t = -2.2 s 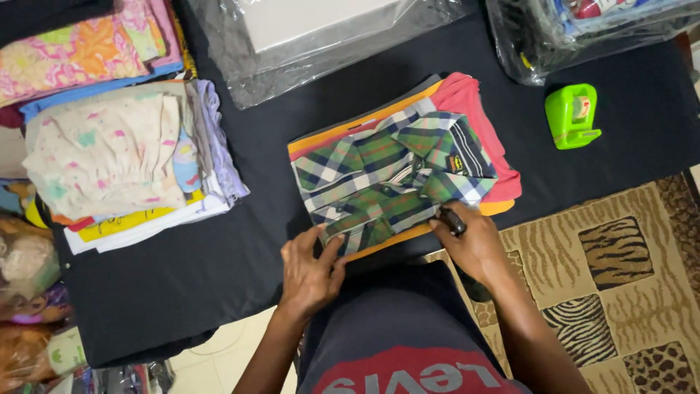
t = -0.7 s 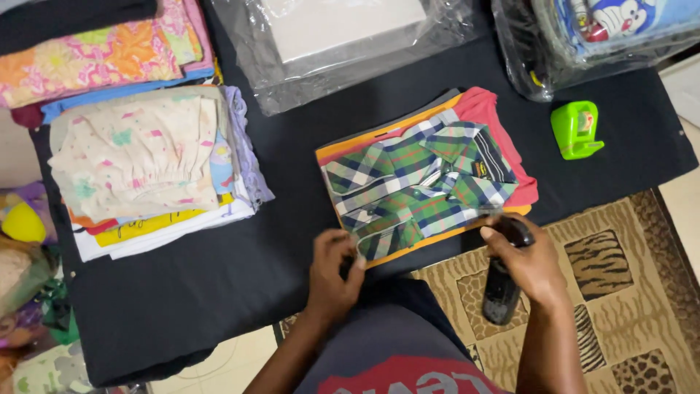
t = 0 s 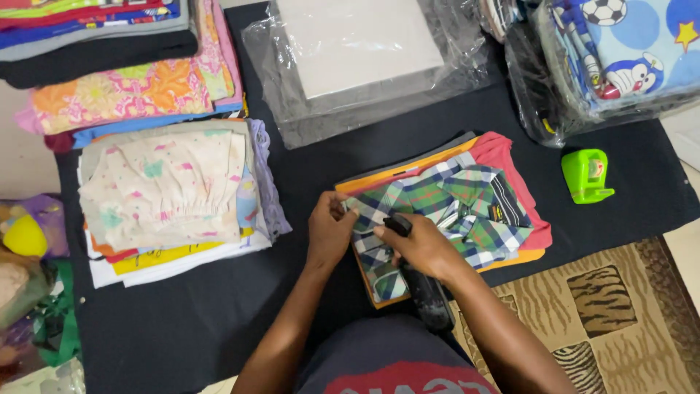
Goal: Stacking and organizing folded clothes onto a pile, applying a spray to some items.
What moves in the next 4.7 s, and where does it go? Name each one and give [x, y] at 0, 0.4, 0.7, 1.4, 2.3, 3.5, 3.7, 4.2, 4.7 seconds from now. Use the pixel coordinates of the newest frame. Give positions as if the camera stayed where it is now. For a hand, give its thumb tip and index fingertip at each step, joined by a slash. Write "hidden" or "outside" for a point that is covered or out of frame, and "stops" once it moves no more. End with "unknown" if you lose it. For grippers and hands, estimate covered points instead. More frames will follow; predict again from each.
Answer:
black spray bottle: [424, 287] [460, 280] [486, 232] [526, 86] [524, 76] stops
yellow and blue Dark Knight shirt: hidden hidden outside outside outside outside outside [96, 9] [146, 20]
left hand: [357, 209]/[348, 200] [364, 208]/[355, 208] [351, 203]/[350, 203] [345, 193]/[343, 188] [396, 231]/[372, 193] [236, 75]/[217, 61] [175, 11]/outside outside [156, 80]/[130, 74]
right hand: [376, 231]/[394, 245] [426, 209]/[429, 216] [484, 160]/[480, 166] [541, 39]/[566, 28] [425, 197]/[433, 161] [396, 127]/[395, 105] [339, 107]/[333, 92] outside/[189, 9] outside

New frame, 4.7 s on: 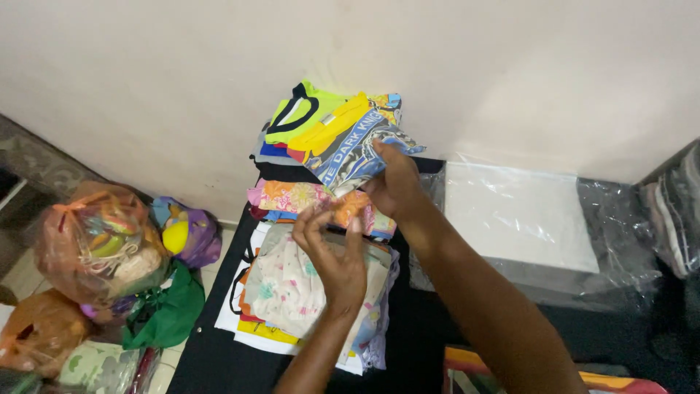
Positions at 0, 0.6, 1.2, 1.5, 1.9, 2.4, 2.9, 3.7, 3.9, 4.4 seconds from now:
yellow and blue Dark Knight shirt: [352, 142] [357, 192] outside outside outside outside outside stops
left hand: [359, 220]/[343, 208] [340, 212]/[353, 199] [460, 381]/[480, 371] outside outside outside outside outside outside outside/[500, 391]
right hand: [375, 141]/[363, 137] [382, 256]/[367, 235] outside/[552, 360] outside outside outside outside outside outside outside

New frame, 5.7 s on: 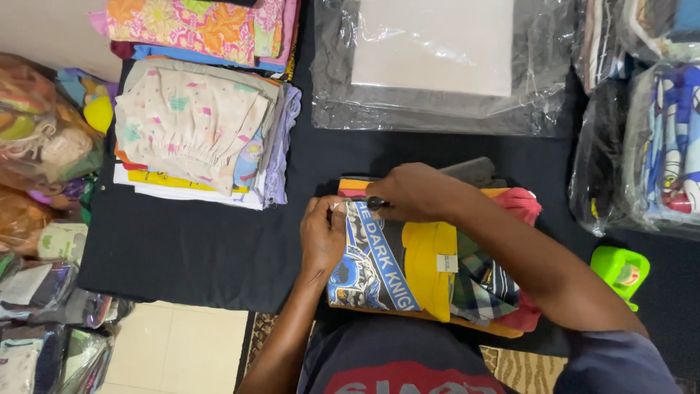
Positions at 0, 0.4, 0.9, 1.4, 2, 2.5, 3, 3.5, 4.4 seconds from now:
black spray bottle: [454, 177] [482, 182] [525, 210] [547, 311] [455, 357] [398, 355] [374, 351] [421, 331] [378, 320]
left hand: [341, 206]/[342, 202] [348, 207]/[345, 193] [414, 237]/[411, 209] [444, 228]/[441, 198] [388, 294]/[399, 261] [326, 306]/[331, 287] [328, 308]/[325, 292] [328, 307]/[326, 301] [330, 213]/[325, 194]
right hand: [376, 218]/[376, 200] [399, 220]/[405, 204] [429, 229]/[436, 214] [444, 286]/[455, 276] [421, 317]/[440, 304] [370, 320]/[391, 308] [334, 318]/[346, 302] [403, 319]/[420, 308] [338, 251]/[351, 226]

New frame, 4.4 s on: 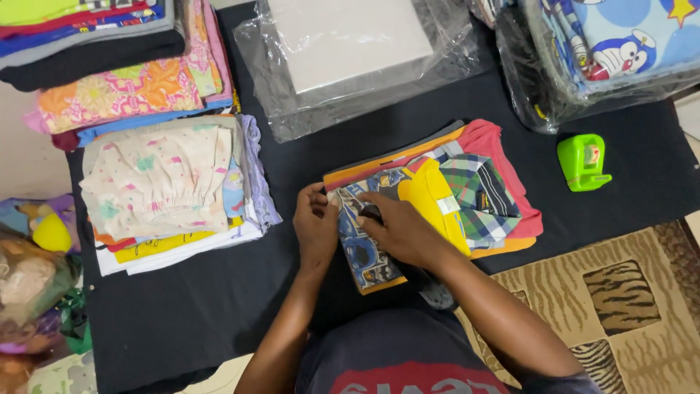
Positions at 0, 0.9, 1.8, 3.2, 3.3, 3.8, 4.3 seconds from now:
black spray bottle: [421, 276] [495, 295] [544, 69] [496, 67] stops
left hand: [336, 199]/[324, 184] [449, 202]/[434, 159] [457, 190]/[431, 156] [376, 206]/[360, 178] [378, 219]/[360, 191] [363, 237]/[337, 203] [214, 82]/[182, 53]
right hand: [361, 220]/[361, 197] [459, 227]/[465, 202] [564, 38]/[574, 22] [400, 228]/[415, 175] [386, 231]/[396, 181] [389, 204]/[397, 168] [353, 146]/[357, 121]

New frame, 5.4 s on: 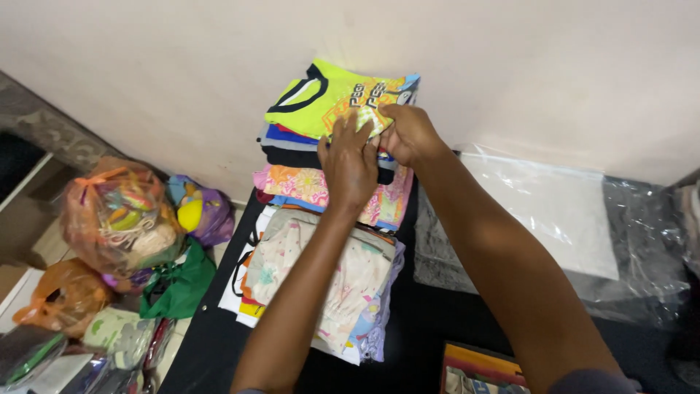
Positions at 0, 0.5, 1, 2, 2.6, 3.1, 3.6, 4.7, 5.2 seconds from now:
neon green PEEP shirt: [339, 101] [348, 127] [356, 181] outside outside outside stops
left hand: [374, 143]/[363, 122] [374, 165]/[387, 160] [340, 213]/[351, 192] outside/[463, 363] outside/[443, 380] outside/[452, 385] outside/[510, 391] outside outside/[463, 368]
right hand: [384, 99]/[373, 105] [375, 149]/[371, 147] [387, 221]/[371, 201] outside outside outside outside outside outside

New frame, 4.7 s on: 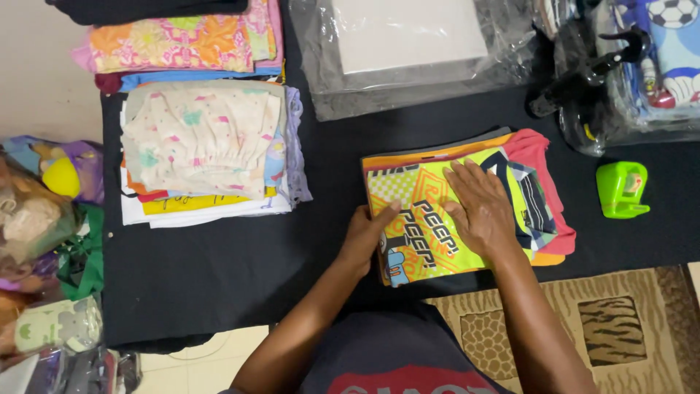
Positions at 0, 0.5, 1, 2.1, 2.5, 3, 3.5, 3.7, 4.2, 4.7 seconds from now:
black spray bottle: [574, 84] [574, 84] [574, 84] [574, 84] [574, 84] [574, 84] [574, 84] [574, 84] [563, 65] [486, 123]
left hand: [396, 206]/[399, 208] [396, 197]/[379, 187] [384, 207]/[352, 183] [441, 244]/[416, 195] [439, 267]/[418, 204] [396, 289]/[385, 228] [348, 260]/[364, 206] [345, 208]/[351, 171] [369, 182]/[363, 175] [368, 176]/[360, 178]
right hand: [441, 202]/[449, 169] [446, 204]/[458, 170] [470, 204]/[490, 170] [473, 205]/[489, 164] [443, 240]/[459, 193] [470, 226]/[487, 184] [608, 87]/[654, 53] [601, 71]/[632, 41] [546, 70]/[556, 56] [445, 134]/[446, 117]

